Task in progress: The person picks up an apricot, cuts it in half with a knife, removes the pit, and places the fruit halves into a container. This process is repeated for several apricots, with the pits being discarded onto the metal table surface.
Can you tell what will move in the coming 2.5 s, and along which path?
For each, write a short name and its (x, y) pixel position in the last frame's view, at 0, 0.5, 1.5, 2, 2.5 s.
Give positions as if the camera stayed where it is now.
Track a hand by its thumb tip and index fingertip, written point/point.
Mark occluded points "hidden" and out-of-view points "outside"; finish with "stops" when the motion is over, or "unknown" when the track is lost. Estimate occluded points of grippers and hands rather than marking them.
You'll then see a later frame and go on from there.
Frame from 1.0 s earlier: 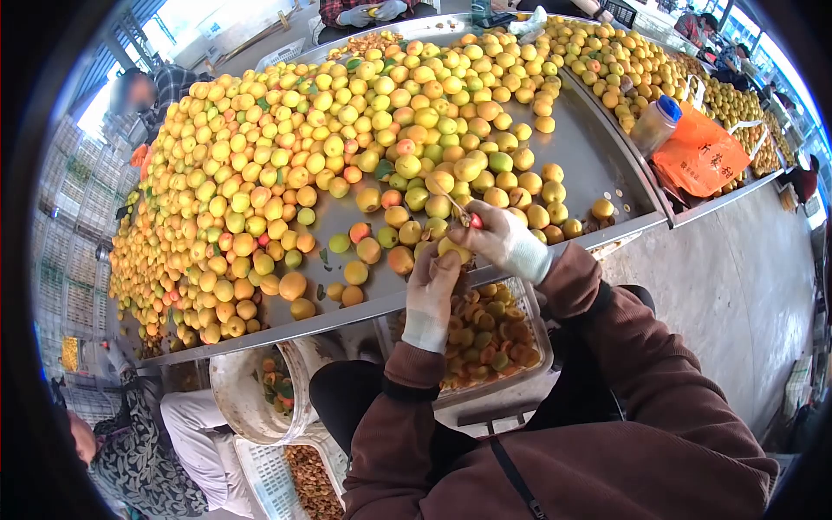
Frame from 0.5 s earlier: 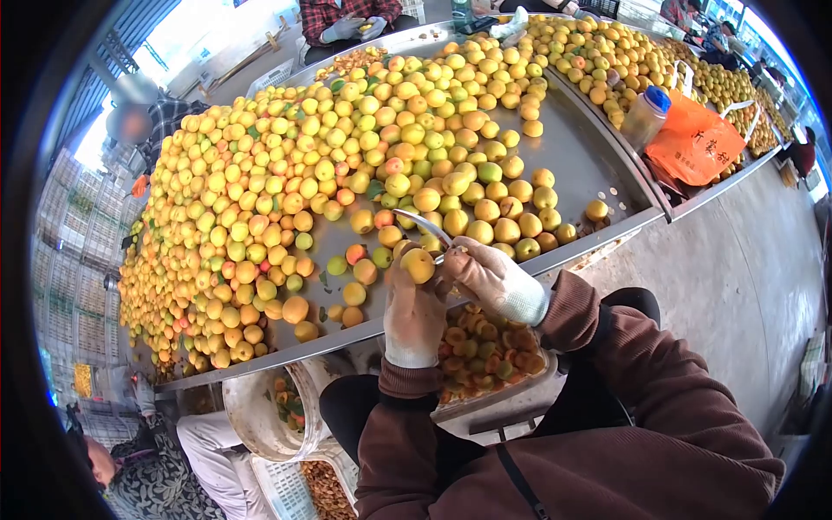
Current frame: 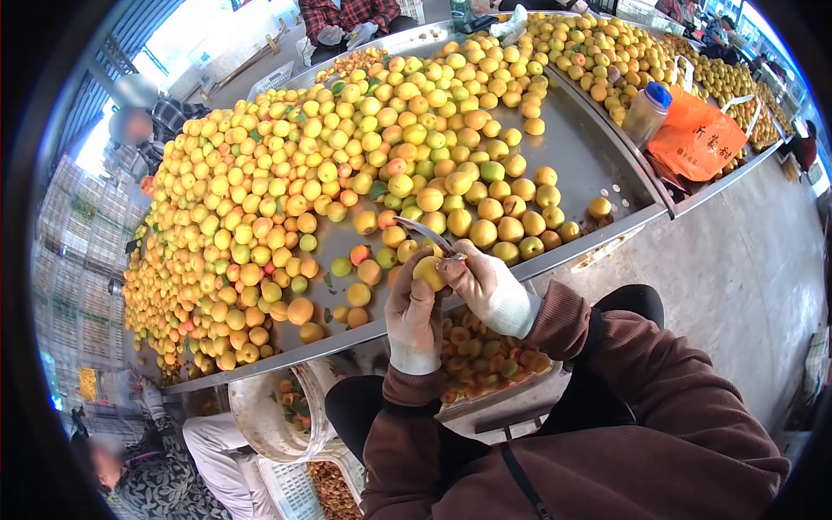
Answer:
yellow apricot: (430, 273) (411, 269) (409, 257) (404, 260) (414, 256)
small curved knife: (439, 240) (441, 243) (422, 260) (417, 265) (427, 269)
left hand: (417, 282)/(426, 251) (409, 273)/(403, 252) (397, 262)/(411, 245) (383, 258)/(395, 238) (393, 260)/(420, 245)
right hand: (444, 261)/(448, 269) (442, 266)/(454, 258) (424, 281)/(430, 272) (421, 288)/(430, 274) (427, 287)/(428, 261)

